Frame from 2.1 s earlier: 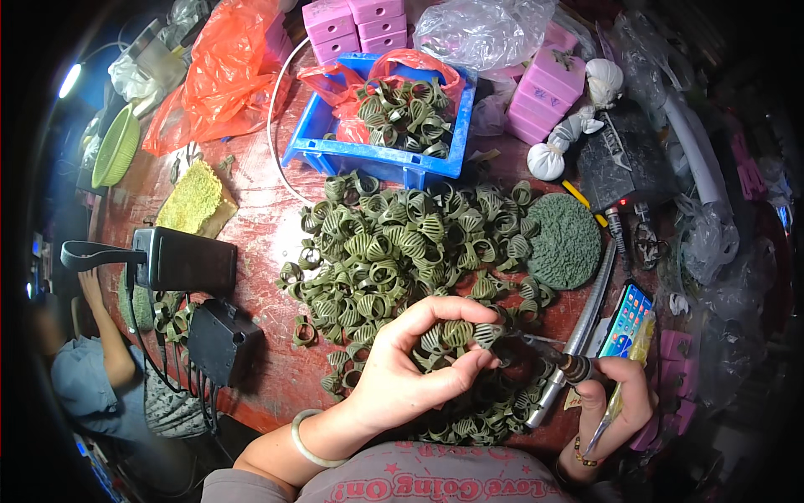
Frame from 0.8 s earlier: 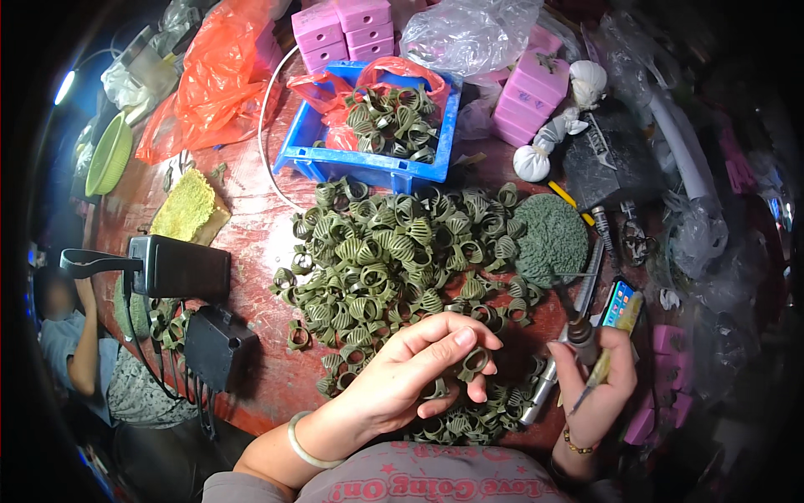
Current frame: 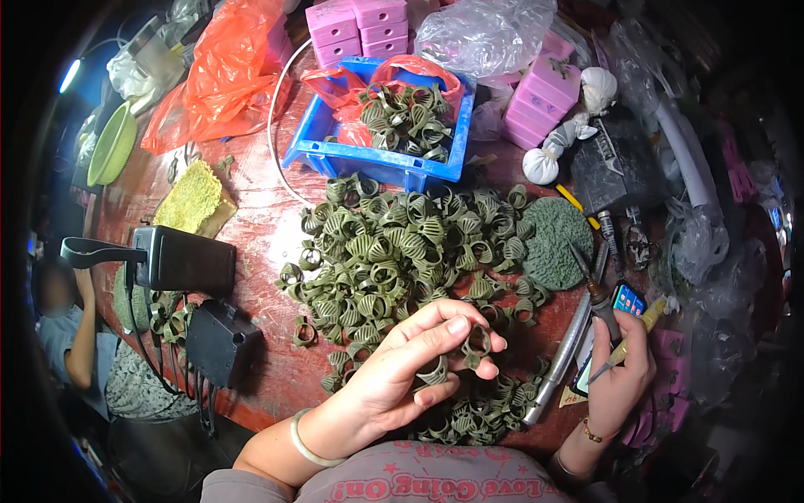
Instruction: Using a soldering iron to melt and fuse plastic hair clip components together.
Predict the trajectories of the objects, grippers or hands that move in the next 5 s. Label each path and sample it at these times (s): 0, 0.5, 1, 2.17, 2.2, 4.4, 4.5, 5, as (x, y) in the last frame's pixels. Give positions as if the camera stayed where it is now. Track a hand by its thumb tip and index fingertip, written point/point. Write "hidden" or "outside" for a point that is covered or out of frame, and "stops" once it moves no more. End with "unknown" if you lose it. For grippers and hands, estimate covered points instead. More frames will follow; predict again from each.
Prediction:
soldering iron: (601, 301) (561, 359) (554, 359) (542, 322) (539, 320) (582, 336) stops
yellow-handled craft knife: (622, 350) (609, 377) (604, 377) (576, 345) (574, 346) (599, 359) stops
right hand: (601, 324)/(615, 317) (555, 374)/(588, 357) (550, 375)/(584, 356) (540, 335)/(558, 326) (540, 334)/(557, 326) (555, 340)/(574, 337) stops

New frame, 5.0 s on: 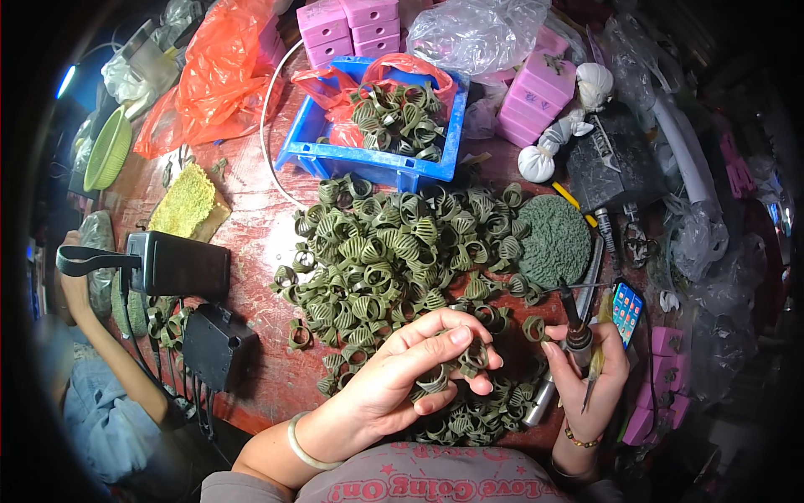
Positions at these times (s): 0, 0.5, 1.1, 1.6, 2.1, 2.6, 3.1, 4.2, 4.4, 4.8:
soldering iron: (578, 338) (578, 335) (582, 341) (560, 370) (558, 372) (565, 365) (557, 363) (569, 378) (563, 376) (571, 320)
yellow-handled craft knife: (595, 360) (600, 358) (602, 365) (578, 381) (576, 383) (612, 385) (606, 385) (586, 387) (581, 386) (586, 356)
bunch of green ribbed plastic rings: (454, 367) (414, 249) hidden hidden hidden hidden hidden hidden hidden hidden
green ribbed plastic ring: (534, 329) (538, 328) (540, 334) (504, 370) (512, 373) (486, 335) (483, 334) (522, 374) (514, 376) hidden
left hand: (457, 329)/(477, 335) (417, 185)/(434, 200) (424, 157)/(416, 138) (510, 392)/(521, 346) (513, 394)/(520, 358) (487, 359)/(484, 316) (486, 358)/(483, 316) (507, 398)/(519, 342) (500, 397)/(515, 344) (464, 322)/(468, 293)
right hand: (550, 342)/(570, 338) (554, 342)/(574, 338) (549, 351)/(572, 344) (519, 384)/(547, 367) (523, 383)/(545, 371) (561, 379)/(588, 359) (556, 379)/(586, 358) (524, 388)/(551, 373) (523, 384)/(549, 371) (554, 341)/(563, 333)

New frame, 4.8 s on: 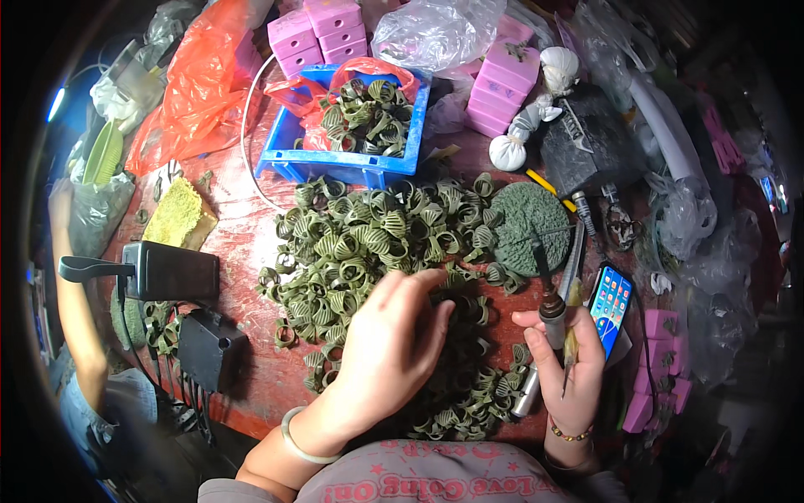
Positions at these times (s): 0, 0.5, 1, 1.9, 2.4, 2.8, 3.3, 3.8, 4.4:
soldering iron: (551, 306) (520, 315) (531, 315) (542, 359) (556, 342) (549, 349) (523, 309) (498, 329) (549, 355)
yellow-handled craft knife: (570, 342) (557, 350) (564, 344) (563, 373) (572, 368) (568, 367) (554, 340) (545, 347) (571, 367)
green ribbed plastic ring: hidden hidden hidden (497, 364) (506, 372) (499, 362) (432, 343) (431, 342) (443, 356)
left hand: (441, 312)/(442, 283) (464, 350)/(474, 329) (468, 353)/(471, 337) (492, 389)/(499, 354) (496, 398)/(514, 348) (483, 392)/(505, 345) (468, 356)/(461, 345) (472, 346)/(469, 338) (489, 374)/(495, 351)
right hand: (535, 328)/(544, 319) (517, 349)/(539, 331) (521, 338)/(543, 331) (507, 378)/(528, 357) (520, 368)/(539, 349) (517, 370)/(534, 351) (511, 335)/(533, 318) (507, 347)/(526, 330) (511, 365)/(538, 346)

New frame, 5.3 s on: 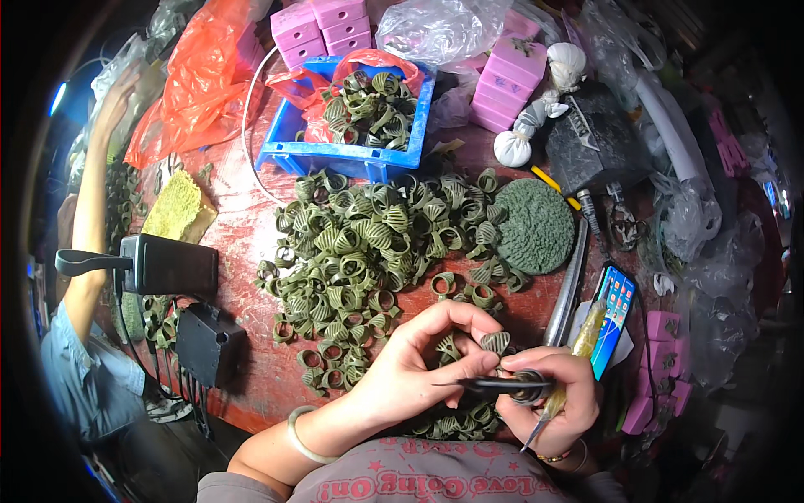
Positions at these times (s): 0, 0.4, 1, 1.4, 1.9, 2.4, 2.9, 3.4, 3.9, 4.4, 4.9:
soldering iron: (528, 387) (540, 381) (561, 355) (562, 341) (542, 343) (541, 348) (540, 345) (571, 350) (547, 366) (542, 362) (593, 286)
yellow-handled craft knife: (560, 390) (565, 391) (576, 378) (601, 369) (591, 369) (590, 371) (587, 372) (601, 371) (568, 378) (565, 378) (618, 342)
green ribbed plastic ring: (448, 348) (448, 352) (448, 352) (407, 320) (406, 319) (406, 319) (408, 319) (421, 330) (449, 362) (441, 346) (432, 328)
green ribbed plastic ring: (496, 343) (494, 344) (496, 347) (453, 307) (449, 309) (448, 311) (449, 312) (465, 324) (499, 363) (497, 355) (475, 330)
left hand: (493, 361)/(491, 327) (493, 362)/(491, 332) (492, 364)/(492, 330) (449, 327)/(452, 288) (440, 331)/(448, 289) (439, 333)/(448, 292) (443, 332)/(449, 294) (457, 344)/(466, 309) (482, 378)/(503, 344) (486, 380)/(499, 340) (461, 330)/(481, 308)
right hand: (497, 384)/(529, 360) (497, 379)/(539, 363) (514, 363)/(550, 339) (549, 359)/(579, 339) (533, 363)/(571, 341) (531, 366)/(571, 344) (531, 364)/(571, 344) (533, 374)/(567, 350) (504, 380)/(530, 359) (507, 372)/(530, 358) (582, 322)/(606, 301)

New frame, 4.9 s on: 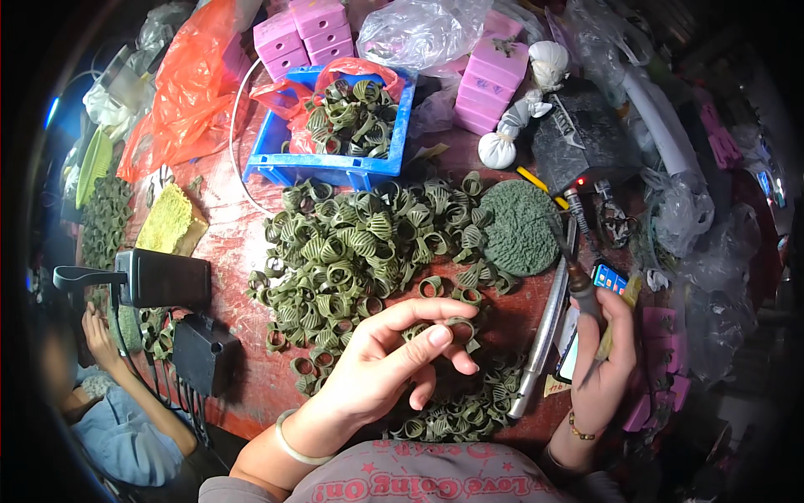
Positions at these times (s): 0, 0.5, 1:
soldering iron: (580, 284) (568, 284) (563, 332)
yellow-handled craft knife: (608, 340) (598, 334) (604, 365)
left hand: (445, 333)/(466, 311) (434, 332)/(447, 306) (430, 331)/(448, 309)
right hand: (570, 321)/(595, 298) (573, 308)/(588, 294) (560, 344)/(580, 330)

